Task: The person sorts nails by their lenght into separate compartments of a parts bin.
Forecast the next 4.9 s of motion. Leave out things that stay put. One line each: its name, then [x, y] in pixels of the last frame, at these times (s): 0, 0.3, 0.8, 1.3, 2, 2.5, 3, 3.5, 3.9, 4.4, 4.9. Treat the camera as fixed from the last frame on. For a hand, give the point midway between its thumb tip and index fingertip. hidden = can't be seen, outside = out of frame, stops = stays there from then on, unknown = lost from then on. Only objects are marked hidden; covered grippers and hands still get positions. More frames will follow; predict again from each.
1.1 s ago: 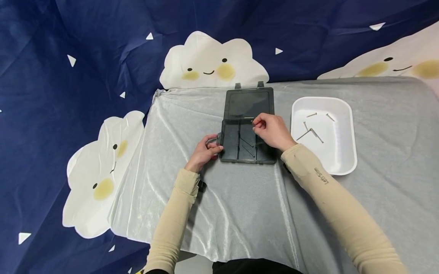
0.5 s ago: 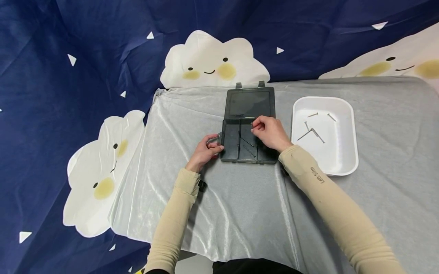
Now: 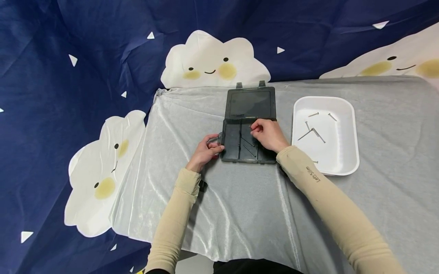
right hand: [257, 130] [259, 130] [264, 125] [276, 114] [309, 114] [311, 133] [312, 137] [312, 138] [310, 141] stops

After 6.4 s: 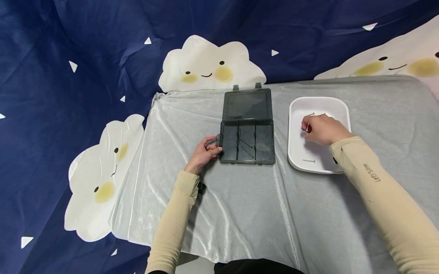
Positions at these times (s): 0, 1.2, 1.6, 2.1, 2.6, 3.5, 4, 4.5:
long metal nail: [305, 129] [299, 123] [292, 121] [280, 117] [267, 117] [253, 132] [252, 137] [251, 140]
right hand: [312, 133] [305, 124] [297, 122] [286, 119] [271, 119] [256, 133] stops

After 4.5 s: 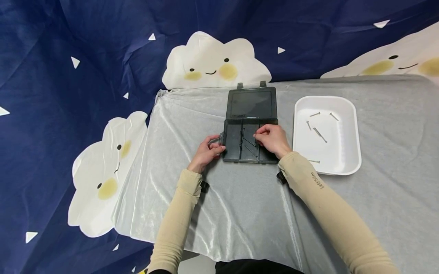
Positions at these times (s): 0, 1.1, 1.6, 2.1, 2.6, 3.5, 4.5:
right hand: [260, 135] [274, 121] [314, 108] [324, 121] [326, 129] [326, 136] [325, 133]

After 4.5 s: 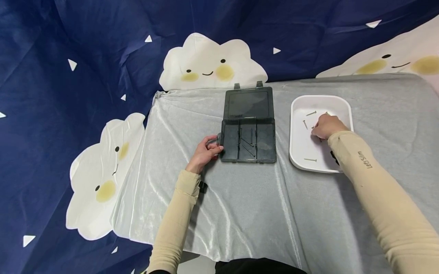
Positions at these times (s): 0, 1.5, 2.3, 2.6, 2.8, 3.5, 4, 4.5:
long metal nail: [318, 138] [293, 109] [264, 124] [257, 132] [254, 135] [246, 144] [245, 148] [244, 152]
right hand: [320, 131] [299, 111] [271, 126] [263, 131] [259, 134] [252, 144] [252, 147] [252, 148]

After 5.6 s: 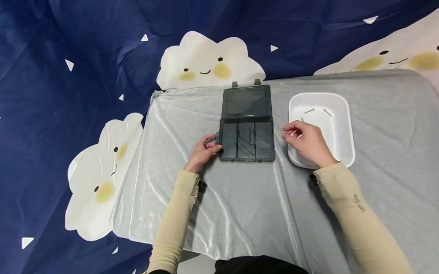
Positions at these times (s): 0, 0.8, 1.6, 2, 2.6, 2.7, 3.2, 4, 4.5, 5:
short metal nail: [308, 157] [308, 157] [309, 157] [308, 156] [308, 152] [308, 151] [307, 148] [304, 134] [293, 129] [277, 128]
right hand: [289, 133] [314, 153] [317, 156] [317, 156] [314, 154] [313, 154] [314, 150] [310, 135] [299, 130] [284, 128]

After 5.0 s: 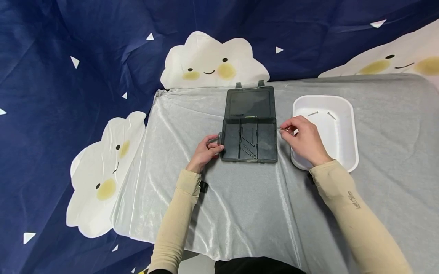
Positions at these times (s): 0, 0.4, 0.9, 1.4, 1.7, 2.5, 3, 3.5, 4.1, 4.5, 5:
short metal nail: [281, 129] [273, 129] [266, 132] [265, 136] [262, 141] stops
right hand: [287, 130] [279, 129] [272, 133] [273, 136] [274, 135] [282, 126] [306, 108] [317, 111] [313, 121] [312, 123] [312, 126]

